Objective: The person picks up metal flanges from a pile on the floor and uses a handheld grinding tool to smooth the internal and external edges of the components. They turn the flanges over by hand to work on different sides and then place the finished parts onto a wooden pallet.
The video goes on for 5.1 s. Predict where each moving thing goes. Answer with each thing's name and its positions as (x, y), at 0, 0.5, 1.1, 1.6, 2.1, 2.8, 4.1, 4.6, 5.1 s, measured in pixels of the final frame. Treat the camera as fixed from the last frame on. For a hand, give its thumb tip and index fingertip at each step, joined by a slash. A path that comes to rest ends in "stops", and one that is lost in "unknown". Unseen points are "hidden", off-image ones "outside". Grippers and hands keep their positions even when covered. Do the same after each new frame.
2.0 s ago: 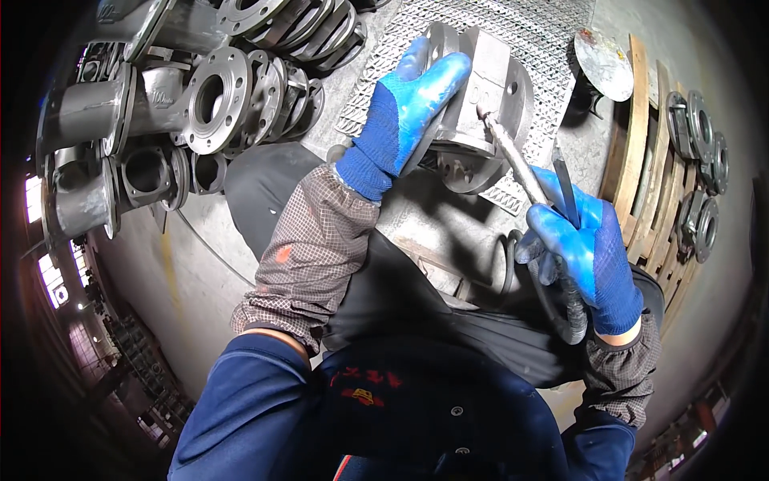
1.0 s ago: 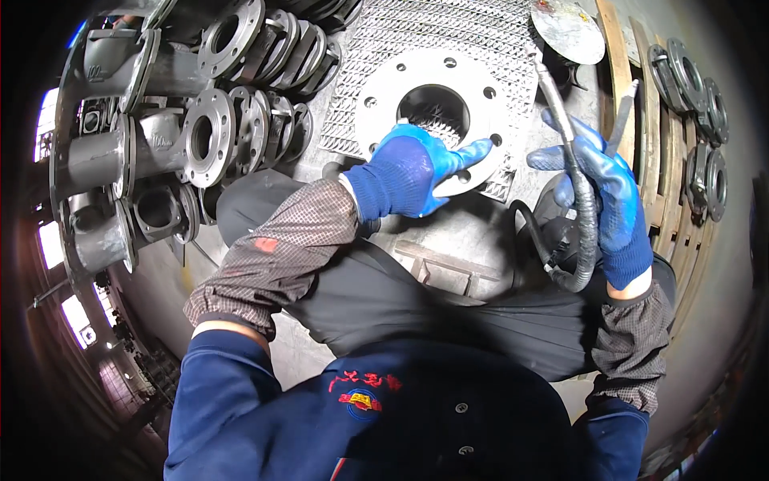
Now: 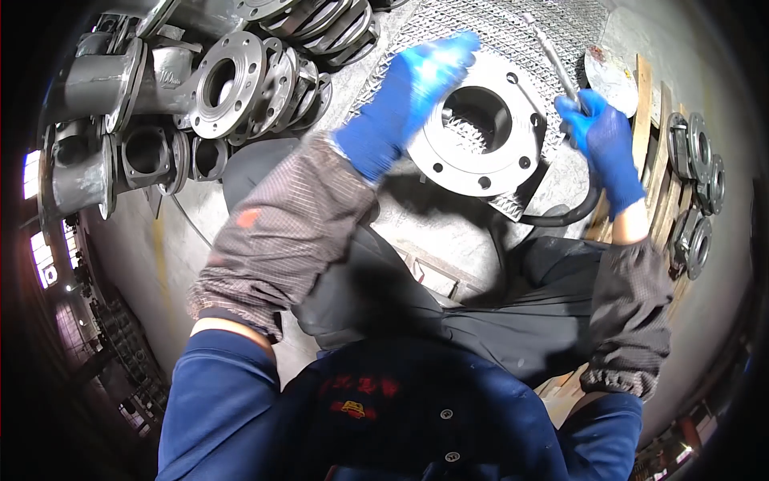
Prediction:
flanged metal valve body: (476, 121) (473, 128) (443, 123) (448, 124) (492, 136) (509, 97) (471, 133) (467, 114) (447, 97)
pneumatic grinder with hose: (568, 87) (545, 54) stops
thin flat metal file: hidden hidden (522, 96) (537, 113) (584, 144) (591, 77) (553, 74) (552, 59) (529, 74)
left hand: (448, 51)/(465, 44) (413, 79)/(436, 90) (424, 83)/(415, 107) (469, 108)/(456, 116) (430, 131)/(445, 121) (452, 29)/(482, 62) (439, 42)/(464, 55) (436, 40)/(453, 23) (391, 40)/(417, 45)
right hand: (552, 100)/(561, 107) (555, 86)/(561, 82) (505, 107)/(497, 117) (508, 126)/(498, 105) (551, 155)/(547, 134) (556, 87)/(540, 89) (510, 107)/(509, 85) (526, 71)/(508, 64) (510, 80)/(483, 84)

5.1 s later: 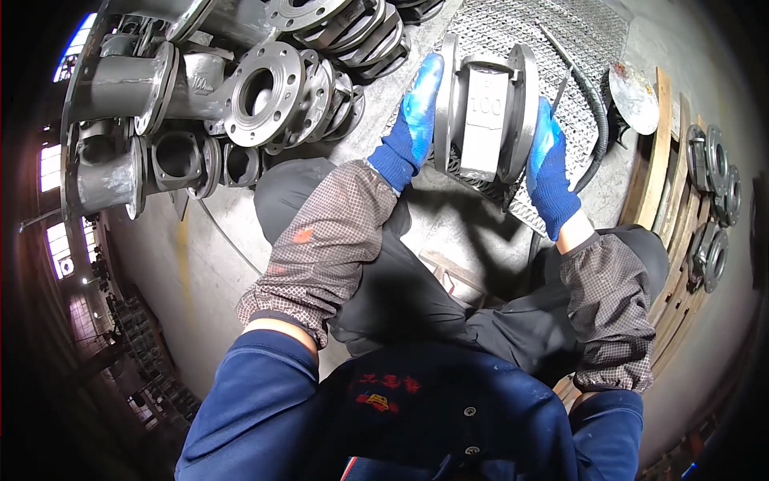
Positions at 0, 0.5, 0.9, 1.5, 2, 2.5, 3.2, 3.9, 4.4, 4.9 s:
flanged metal valve body: (484, 114) (496, 149) (504, 135) (480, 104) (477, 135) (483, 147) (495, 138) (486, 124) (485, 120) (480, 125)
pneumatic grinder with hose: (573, 67) (573, 67) (573, 67) (573, 67) (573, 67) (573, 67) (573, 68) (605, 110) (455, 132) (546, 184)
thin flat metal file: (560, 93) (569, 109) (573, 90) (551, 79) (547, 107) (553, 108) (597, 110) (643, 115) (626, 141) (597, 179)
left hand: (431, 58)/(454, 62) (458, 72)/(484, 90) (475, 61)/(497, 73) (420, 37)/(443, 43) (416, 69)/(447, 79) (429, 74)/(458, 86) (474, 102)/(471, 66) (465, 57)/(468, 43) (455, 76)/(473, 65) (452, 61)/(460, 54)
right hand: (542, 99)/(516, 101) (533, 142)/(527, 125) (534, 141)/(540, 110) (529, 87)/(510, 90) (527, 113)/(506, 118) (524, 138)/(512, 126) (564, 73)/(576, 74) (595, 116)/(585, 113) (450, 162)/(469, 163) (526, 216)/(498, 195)

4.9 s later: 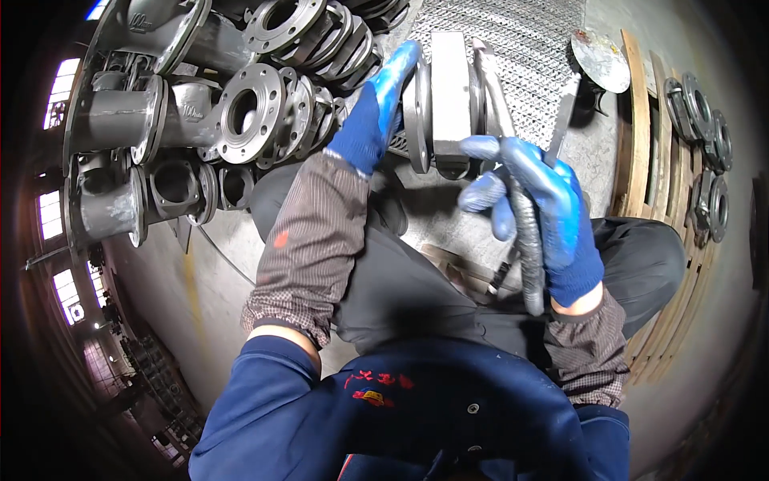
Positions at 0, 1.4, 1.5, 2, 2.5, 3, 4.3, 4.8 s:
flanged metal valve body: (449, 106) (453, 124) (450, 124) (453, 124) (455, 124) (453, 123) (462, 126) (509, 114)
pneumatic grinder with hose: (506, 127) (475, 177) (467, 180) (471, 176) (468, 176) (472, 177) (538, 130) (554, 191)
thin flat metal file: (561, 120) hidden hidden hidden hidden hidden (565, 114) (583, 131)
left hand: (411, 50)/(421, 45) (429, 100)/(437, 91) (429, 99)/(439, 91) (428, 102)/(440, 92) (430, 98)/(441, 91) (422, 98)/(430, 84) (404, 87)/(431, 90) (504, 94)/(488, 65)
right hand: (499, 169)/(470, 157) (488, 184)/(444, 201) (487, 184)/(443, 200) (491, 177)/(444, 191) (491, 176)/(441, 193) (493, 181)/(448, 204) (537, 123)/(523, 128) (565, 145)/(551, 148)

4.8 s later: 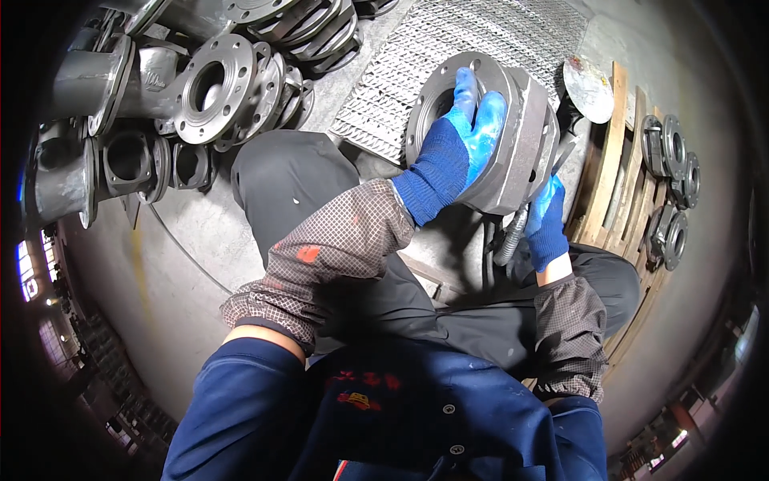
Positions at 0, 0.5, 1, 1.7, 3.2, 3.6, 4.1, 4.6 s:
flanged metal valve body: (495, 132) (505, 137) (496, 139) (495, 128) (465, 115) (432, 95) (442, 106) (469, 118)
pneumatic grinder with hose: (524, 214) (583, 155) (579, 158) (626, 137) (510, 179) (498, 105) (507, 107) (519, 145)
thin flat metal file: (561, 159) (581, 160) (612, 163) hidden (546, 111) (520, 97) (531, 105) (551, 121)
left hand: (495, 112)/(484, 79) (510, 105)/(480, 85) (497, 102)/(472, 74) (471, 72)/(468, 66) (426, 47)/(445, 50) (380, 39)/(406, 46) (393, 42)/(420, 53) (484, 70)/(452, 56)
right hand: (541, 169)/(526, 168) (581, 155)/(580, 140) (608, 174)/(594, 152) (618, 153)/(597, 145) (514, 126)/(508, 112) (494, 96)/(479, 105) (503, 103)/(484, 102) (522, 124)/(506, 121)

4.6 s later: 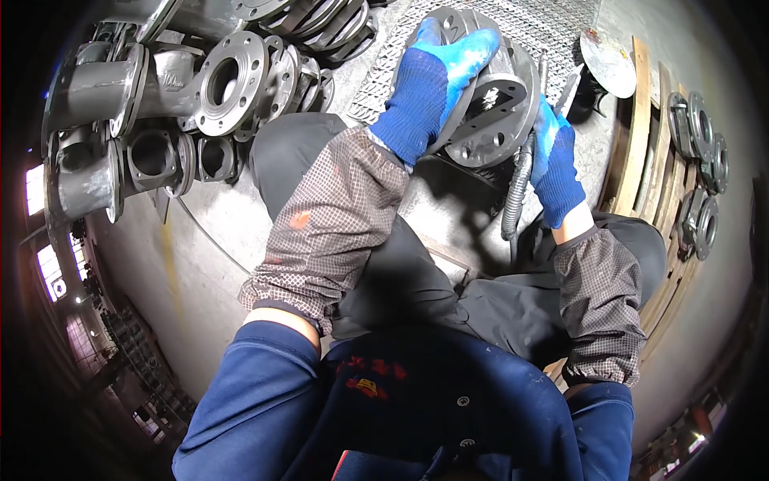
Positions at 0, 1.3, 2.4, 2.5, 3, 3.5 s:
flanged metal valve body: (483, 94) (452, 111) stops
pneumatic grinder with hose: (536, 118) (475, 166) (541, 42) stops
thin flat metal file: (568, 93) (503, 197) (535, 105) (533, 117) (524, 119) (512, 109)
left hand: (487, 40)/(458, 31) (492, 149)/(512, 171) (452, 183)/(477, 193) (456, 183)/(478, 191) (456, 182)/(476, 186) (457, 173)/(478, 185)
right hand: (538, 97)/(523, 96) (489, 209)/(491, 201) (549, 116)/(551, 99) (546, 132)/(546, 111) (537, 134)/(536, 115) (525, 135)/(528, 119)

